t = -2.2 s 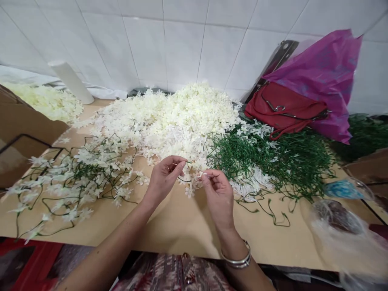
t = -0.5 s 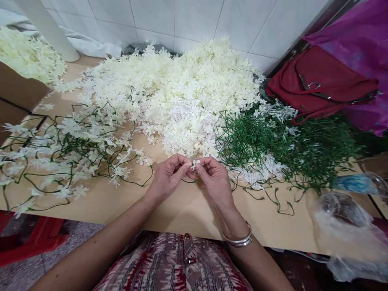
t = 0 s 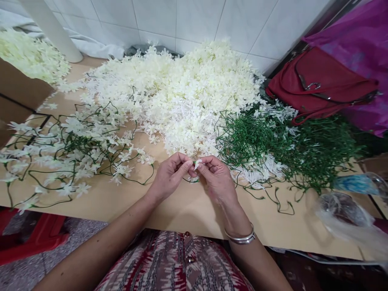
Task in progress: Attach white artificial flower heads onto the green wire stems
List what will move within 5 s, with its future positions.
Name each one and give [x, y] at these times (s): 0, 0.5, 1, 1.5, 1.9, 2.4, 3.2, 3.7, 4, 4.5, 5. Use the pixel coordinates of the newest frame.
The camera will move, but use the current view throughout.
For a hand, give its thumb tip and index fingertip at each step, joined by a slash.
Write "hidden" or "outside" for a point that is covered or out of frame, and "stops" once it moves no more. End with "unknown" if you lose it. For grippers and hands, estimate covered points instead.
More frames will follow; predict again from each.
green wire stem: [190, 179] [189, 178] [189, 175] [179, 184] [184, 198] [179, 185] stops
white artificial flower head: [198, 164] [196, 162] [195, 158] [191, 170] [197, 192] [197, 196] stops
white artificial flower head: hidden hidden hidden hidden [205, 159] [193, 163] [190, 157] [190, 156] [190, 156] [192, 157] [195, 159]
left hand: [193, 161]/[191, 165] [192, 162]/[191, 166] [191, 157]/[190, 161] [184, 163]/[186, 166] [195, 174]/[197, 175] [188, 158]/[187, 156] [189, 156]/[185, 159] [191, 158]/[188, 160] [190, 158]/[188, 158] [190, 158]/[188, 160] [192, 160]/[192, 159]
right hand: [195, 162]/[198, 163] [194, 163]/[196, 164] [197, 160]/[199, 155] [199, 161]/[196, 160] [208, 157]/[206, 156] [202, 169]/[198, 167] [196, 160]/[196, 161] [195, 158]/[193, 160] [196, 160]/[193, 161] [194, 160]/[193, 161] [197, 161]/[197, 164]

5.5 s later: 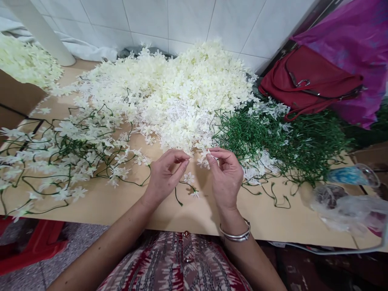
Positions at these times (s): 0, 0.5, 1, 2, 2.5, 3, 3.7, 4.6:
green wire stem: [178, 186] [178, 186] [178, 186] [183, 177] [182, 174] [181, 178] [182, 177] [176, 183]
white artificial flower head: [195, 192] [195, 192] [195, 192] [199, 178] [198, 182] hidden hidden [189, 183]
white artificial flower head: [206, 155] [203, 157] [198, 158] [200, 159] [187, 167] [183, 169] stops
left hand: [187, 161]/[190, 159] [190, 169]/[190, 171] [187, 156]/[185, 156] [184, 188]/[185, 189] [183, 169]/[182, 170] [182, 170]/[180, 174] [184, 170]/[182, 171] [181, 170]/[179, 166]
right hand: [209, 154]/[210, 156] [205, 154]/[207, 154] [199, 157]/[201, 156] [202, 158]/[204, 157] [187, 167]/[190, 166] [184, 169]/[186, 169] [184, 167]/[186, 168] [182, 170]/[184, 166]

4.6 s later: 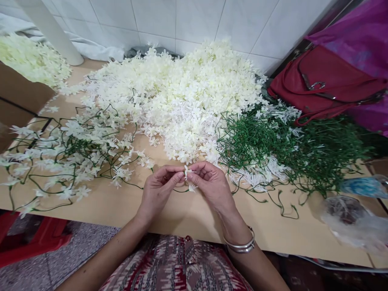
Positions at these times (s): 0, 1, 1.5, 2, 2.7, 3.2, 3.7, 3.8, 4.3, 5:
white artificial flower head: [192, 188] [188, 195] [190, 193] [191, 192] [190, 191] [189, 195] hidden hidden hidden hidden
white artificial flower head: hidden hidden hidden hidden hidden hidden hidden hidden [211, 162] [204, 154]
left hand: [185, 174]/[183, 170] [184, 174]/[184, 177] [186, 173]/[185, 175] [185, 172]/[184, 173] [184, 171]/[184, 174] [186, 172]/[185, 176] [112, 149]/[89, 130] [129, 152]/[125, 139] [155, 141]/[159, 142] [194, 167]/[200, 155]
right hand: [186, 174]/[188, 170] [186, 175]/[190, 175] [185, 174]/[190, 175] [188, 173]/[191, 171] [186, 171]/[188, 172] [185, 172]/[188, 173] [191, 168]/[192, 167] [192, 168]/[193, 167] [217, 157]/[217, 156] [208, 158]/[205, 155]

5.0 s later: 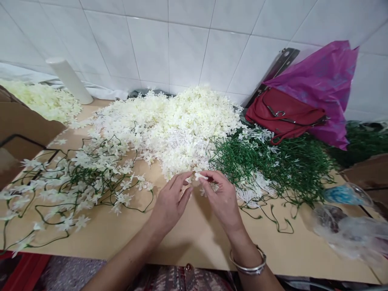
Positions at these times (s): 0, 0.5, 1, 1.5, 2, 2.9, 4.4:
white artificial flower head: [198, 175] [187, 188] [185, 181] [184, 180] [177, 176] [181, 180] [185, 180]
left hand: [190, 188]/[194, 176] [187, 186]/[190, 184] [182, 183]/[182, 181] [181, 178]/[180, 178] [177, 175]/[176, 173] [180, 181]/[180, 178] [180, 182]/[181, 178]
right hand: [201, 178]/[198, 176] [192, 181]/[190, 184] [217, 150]/[212, 153] [202, 148]/[203, 150] [203, 149]/[203, 151] [181, 183]/[185, 188] [188, 179]/[185, 181]

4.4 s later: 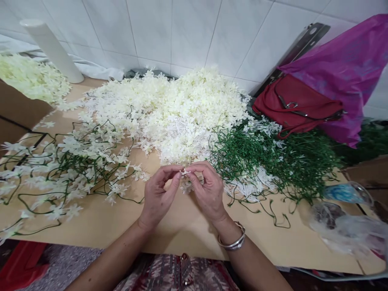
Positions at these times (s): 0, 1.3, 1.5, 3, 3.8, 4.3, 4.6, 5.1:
white artificial flower head: [185, 172] [233, 156] [223, 158] [174, 230] [181, 203] [179, 195] [174, 206] [177, 203]
green wire stem: hidden [205, 148] [199, 148] [149, 187] [160, 211] [160, 210] [157, 210] [162, 209]
left hand: [180, 174]/[181, 169] [199, 155]/[195, 159] [198, 155]/[191, 151] [168, 202]/[174, 197] [164, 203]/[165, 201] [166, 204]/[165, 205] [160, 204]/[161, 204] [165, 204]/[165, 206]
right hand: [188, 171]/[185, 173] [235, 156]/[234, 154] [224, 158]/[223, 156] [173, 228]/[174, 223] [178, 207]/[178, 200] [177, 197]/[181, 192] [172, 207]/[175, 203] [173, 206]/[175, 203]

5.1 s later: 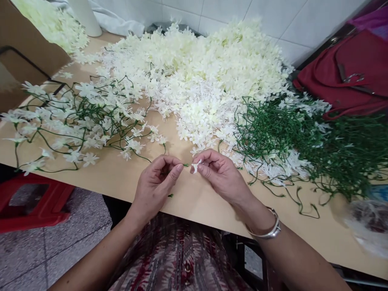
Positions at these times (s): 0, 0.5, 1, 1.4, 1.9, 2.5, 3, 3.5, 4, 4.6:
white artificial flower head: [196, 166] [195, 172] [194, 172] [194, 169] [193, 169] [191, 170] [191, 161] [191, 170] [180, 149] [181, 145]
green wire stem: [178, 170] [184, 172] [183, 175] [183, 172] [180, 172] [176, 176] [178, 176] [181, 182] [179, 173] [175, 166]
left hand: [183, 165]/[181, 168] [188, 170]/[187, 173] [190, 172]/[190, 175] [188, 169]/[189, 173] [188, 169]/[189, 173] [186, 170]/[187, 175] [184, 163]/[183, 167] [188, 168]/[187, 171] [180, 162]/[175, 146] [184, 170]/[188, 159]
right hand: [193, 167]/[193, 166] [192, 172]/[197, 170] [192, 172]/[196, 171] [192, 168]/[195, 169] [191, 169]/[195, 170] [188, 170]/[195, 171] [200, 159]/[197, 155] [191, 167]/[196, 169] [218, 142]/[217, 143] [236, 135]/[235, 137]

